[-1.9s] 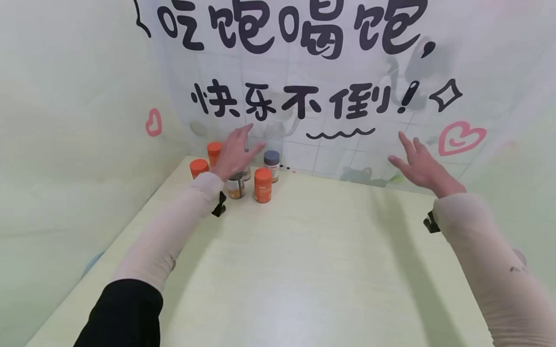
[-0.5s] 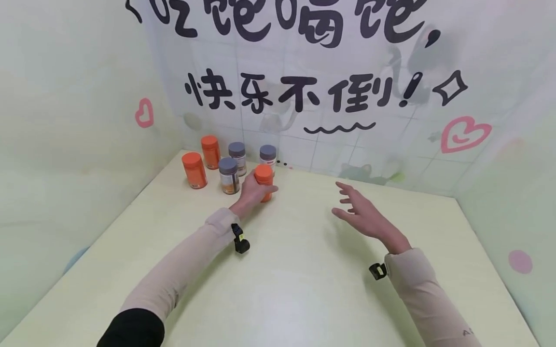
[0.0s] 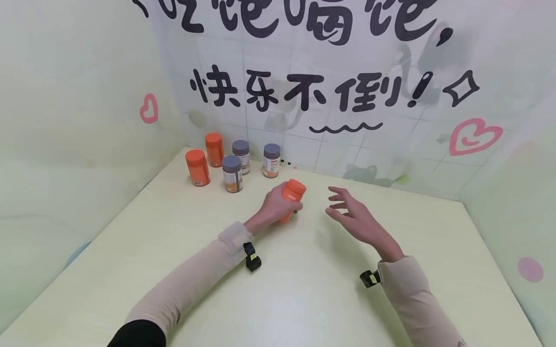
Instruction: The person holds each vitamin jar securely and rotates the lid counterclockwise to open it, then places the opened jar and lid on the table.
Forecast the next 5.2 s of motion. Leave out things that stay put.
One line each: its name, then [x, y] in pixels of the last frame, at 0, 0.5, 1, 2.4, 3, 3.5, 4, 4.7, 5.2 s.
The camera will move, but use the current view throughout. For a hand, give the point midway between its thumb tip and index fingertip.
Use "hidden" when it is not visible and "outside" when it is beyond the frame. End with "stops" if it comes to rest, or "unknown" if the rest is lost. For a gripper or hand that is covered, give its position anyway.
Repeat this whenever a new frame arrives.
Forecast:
orange vitamin jar: [290, 201] [305, 217] [314, 223] [316, 223] [315, 222] [316, 223] [316, 224] [316, 224] [319, 227]
orange jar lid: [295, 188] [315, 206] [326, 214] hidden hidden [322, 219] [324, 221] [324, 216] [328, 222]
left hand: [291, 198] [307, 218] [315, 225] [314, 225] [317, 227] [316, 228] [320, 224] [316, 231] [322, 229]
right hand: [319, 198] [317, 198] [308, 210] [316, 218] [318, 216] [311, 218] [317, 218] [315, 220] [315, 215]

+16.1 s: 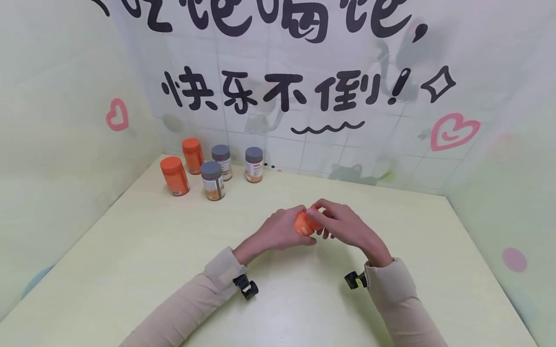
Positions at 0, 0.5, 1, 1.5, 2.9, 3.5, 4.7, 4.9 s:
orange vitamin jar: [302, 225] [300, 223] [300, 225] [302, 226] [308, 215] [362, 202] [369, 204] [369, 204]
orange jar lid: [314, 218] [312, 214] [312, 219] [311, 219] [354, 200] [402, 187] [408, 199] [398, 205]
left hand: [304, 233] [303, 230] [302, 231] [305, 231] [316, 207] [354, 195] [308, 195] [279, 195]
right hand: [300, 216] [304, 220] [301, 214] [299, 213] [342, 197] [386, 183] [395, 195] [385, 202]

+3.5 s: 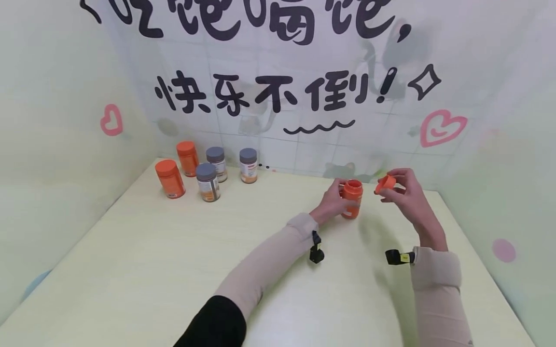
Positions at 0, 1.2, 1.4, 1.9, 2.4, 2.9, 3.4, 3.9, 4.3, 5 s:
orange jar lid: [385, 184] [395, 195] [385, 202] [376, 209] [371, 212] stops
vitamin jar with grey lid and white label: [208, 182] [208, 182] [208, 182] [208, 182] [206, 182] [207, 183] [208, 182] [208, 183] [219, 183] [260, 200]
left hand: [346, 193] [301, 194] [272, 194] [235, 176] [197, 165] [202, 174] [202, 177] [203, 176] [215, 177] [260, 192]
right hand: [376, 180] [387, 191] [377, 199] [370, 204] [380, 200] [388, 180] [366, 178] [349, 186] [339, 190] [328, 197]

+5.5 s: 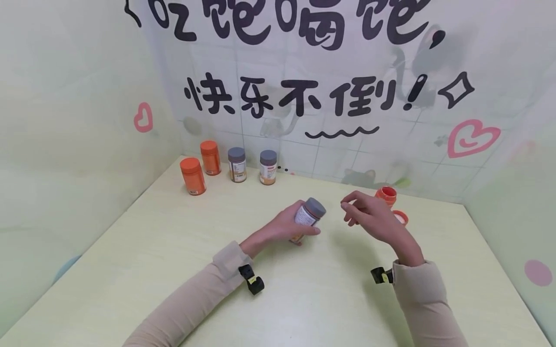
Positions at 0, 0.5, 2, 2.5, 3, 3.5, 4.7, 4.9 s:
vitamin jar with grey lid and white label: [306, 220] [315, 229] stops
left hand: [307, 220] [315, 236] [315, 237] [313, 238] stops
right hand: [334, 208] [315, 214] [315, 227] stops

